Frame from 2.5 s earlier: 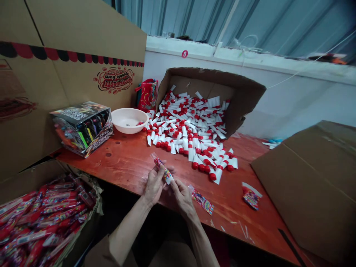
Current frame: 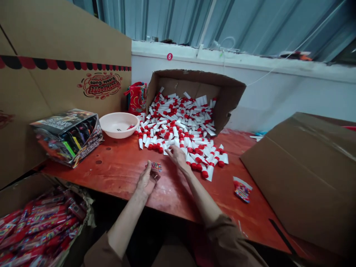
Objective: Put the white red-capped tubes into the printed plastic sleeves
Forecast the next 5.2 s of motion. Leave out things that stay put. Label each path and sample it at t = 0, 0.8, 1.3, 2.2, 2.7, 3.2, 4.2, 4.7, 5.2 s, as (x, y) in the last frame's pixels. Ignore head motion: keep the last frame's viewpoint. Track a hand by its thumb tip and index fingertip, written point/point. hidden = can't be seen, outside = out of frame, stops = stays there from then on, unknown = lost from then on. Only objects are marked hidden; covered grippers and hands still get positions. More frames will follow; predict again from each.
printed plastic sleeve: (156, 170) (148, 168) (148, 165) (145, 160) (146, 159) (148, 170) (150, 176) hidden hidden
white tube with red cap: (169, 152) (162, 152) (166, 170) (163, 173) (161, 171) (155, 179) (153, 176) hidden hidden
left hand: (151, 161)/(152, 166) (141, 161)/(146, 163) (144, 161)/(147, 163) (152, 164)/(158, 164) (154, 164)/(160, 164) (148, 163)/(152, 162) (152, 176)/(158, 179) unknown
right hand: (167, 150)/(169, 150) (161, 151)/(160, 151) (168, 174)/(165, 170) (167, 177)/(163, 172) (166, 177)/(163, 171) (158, 186)/(157, 180) (153, 189)/(158, 192) (225, 186)/(228, 188) (241, 193)/(241, 195)

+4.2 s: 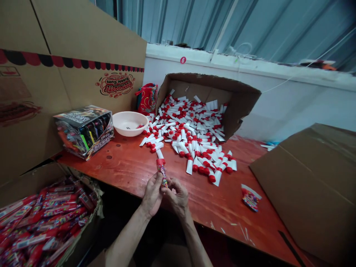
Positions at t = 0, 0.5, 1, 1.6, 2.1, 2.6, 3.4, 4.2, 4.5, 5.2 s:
stack of printed plastic sleeves: (250, 197) (250, 197) (254, 197) (253, 191) (263, 194) (216, 191) (183, 179) (176, 177) stops
right hand: (162, 187)/(166, 190) (233, 191)/(236, 194) (249, 200)/(249, 202) (242, 188)/(257, 188) (254, 195)/(263, 189) (214, 191)/(215, 179) (192, 205)/(189, 205) (248, 188)/(248, 191) (245, 189)/(248, 192) (249, 177)/(252, 177)

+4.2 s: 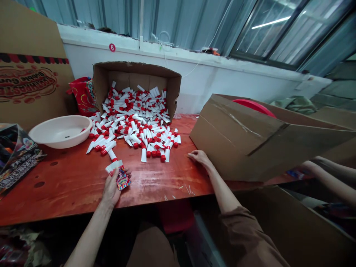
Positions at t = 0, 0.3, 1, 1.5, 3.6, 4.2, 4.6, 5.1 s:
stack of printed plastic sleeves: (120, 175) (119, 176) (119, 177) (91, 177) hidden (147, 170) (160, 171) (153, 170)
left hand: (119, 169)/(124, 168) (120, 168)/(124, 169) (120, 169)/(124, 169) (96, 169)/(100, 169) unknown
right hand: (189, 154)/(190, 156) (188, 156)/(190, 158) (184, 147)/(187, 145) (165, 133)/(165, 131) (94, 97)/(96, 100) (150, 171)/(151, 166) (168, 166)/(167, 169) (155, 169)/(156, 165)

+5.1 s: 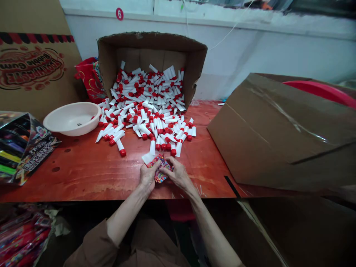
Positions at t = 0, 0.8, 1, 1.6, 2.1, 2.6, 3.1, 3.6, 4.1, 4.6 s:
stack of printed plastic sleeves: (160, 168) (153, 168) (152, 171) (143, 174) (147, 174) (153, 174) (154, 173) (157, 171) (165, 170) (165, 170)
left hand: (161, 160)/(157, 159) (153, 162)/(150, 163) (155, 164)/(151, 164) (142, 168)/(139, 167) (143, 168)/(142, 164) (156, 169)/(154, 164) (156, 165)/(154, 162) (161, 163)/(158, 160) (168, 164)/(165, 160) (162, 161)/(158, 159)
right hand: (162, 166)/(164, 162) (163, 162)/(161, 165) (158, 168)/(157, 166) (161, 165)/(162, 169) (158, 166)/(157, 167) (155, 170)/(155, 169) (158, 168)/(161, 166) (162, 165)/(163, 168) (168, 165)/(167, 164) (173, 168)/(174, 169)

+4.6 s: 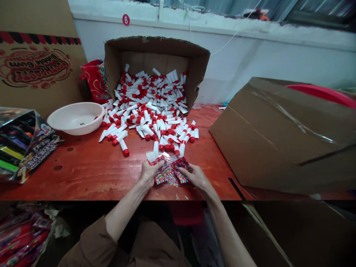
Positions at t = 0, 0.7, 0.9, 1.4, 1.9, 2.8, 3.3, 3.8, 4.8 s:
stack of printed plastic sleeves: (170, 170) (176, 169) (175, 168) (177, 168) (178, 170) (178, 172) (180, 171) (183, 170) (179, 170)
left hand: (167, 161)/(162, 158) (177, 161)/(171, 158) (184, 162)/(178, 159) (185, 162)/(179, 160) (183, 161)/(177, 159) (182, 164)/(175, 161) (187, 163)/(180, 160) (189, 161)/(182, 159) (186, 163)/(179, 160)
right hand: (178, 169)/(178, 170) (181, 167)/(183, 163) (180, 167)/(179, 166) (189, 164)/(190, 172) (189, 167)/(189, 167) (189, 169)/(188, 168) (186, 166)/(183, 168) (193, 164)/(193, 165) (189, 164)/(188, 168)

